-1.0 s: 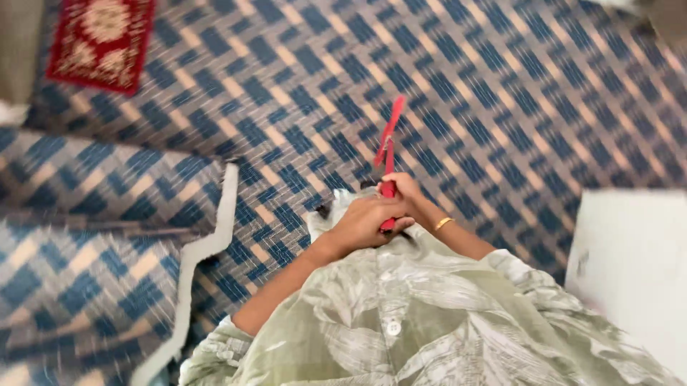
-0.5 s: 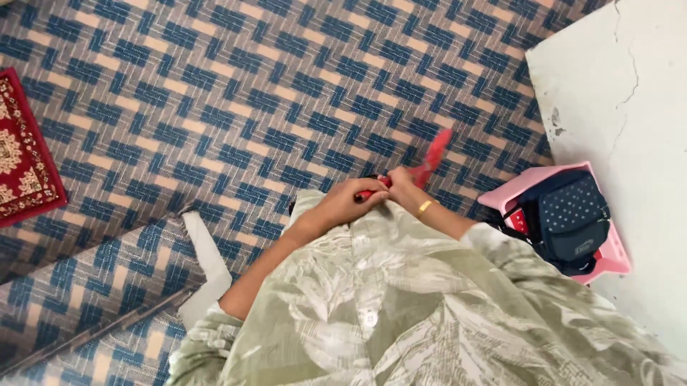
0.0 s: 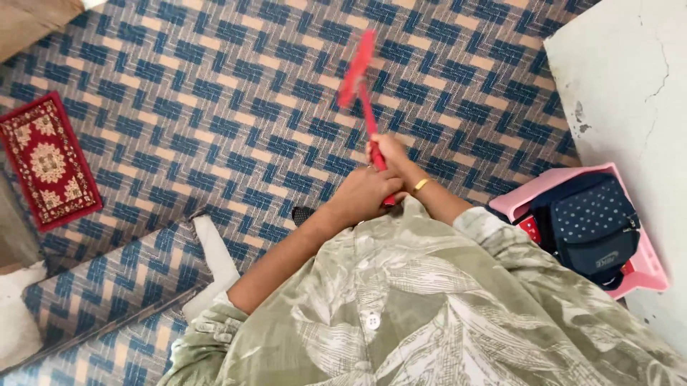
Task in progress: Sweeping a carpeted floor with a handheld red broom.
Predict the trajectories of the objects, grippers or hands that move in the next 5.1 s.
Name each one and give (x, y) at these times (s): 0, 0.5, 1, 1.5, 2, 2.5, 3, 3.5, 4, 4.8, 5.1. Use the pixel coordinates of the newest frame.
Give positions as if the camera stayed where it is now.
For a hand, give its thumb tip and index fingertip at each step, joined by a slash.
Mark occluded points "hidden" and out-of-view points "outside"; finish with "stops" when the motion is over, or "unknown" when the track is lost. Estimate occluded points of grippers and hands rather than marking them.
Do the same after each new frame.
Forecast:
red broom: (367, 110) (440, 157) (425, 105) (412, 85) (434, 24) (423, 15) outside outside outside outside outside
left hand: (401, 200)/(395, 194) (440, 197)/(439, 190) (455, 182)/(446, 171) (426, 126)/(421, 125) (425, 94)/(429, 82) (439, 73)/(445, 67) (529, 19)/(517, 15) (509, 30)/(498, 25) outside outside outside
right hand: (369, 135)/(369, 143) (409, 161)/(405, 162) (414, 125)/(407, 130) (403, 104)/(401, 110) (424, 66)/(419, 72) (427, 39)/(416, 52) (493, 8)/(491, 14) (453, 19)/(448, 29) outside outside outside

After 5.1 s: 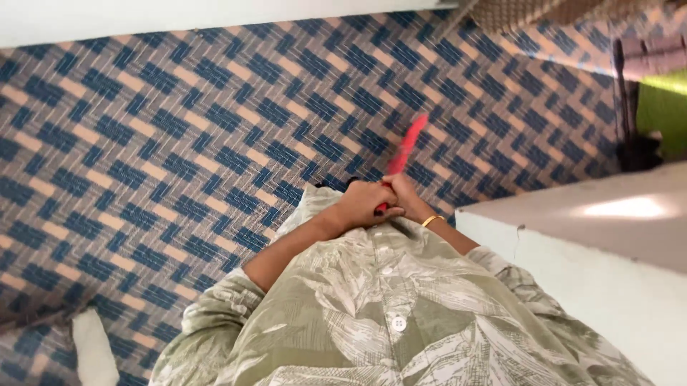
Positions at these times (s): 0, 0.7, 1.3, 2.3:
red broom: (399, 162) (305, 138) (301, 223) (265, 289)
left hand: (401, 215)/(389, 208) (382, 183)/(376, 172) (364, 208)/(354, 209) (328, 305)/(322, 297)
right hand: (383, 178)/(379, 183) (332, 160)/(330, 160) (330, 220)/(332, 220) (294, 273)/(300, 269)

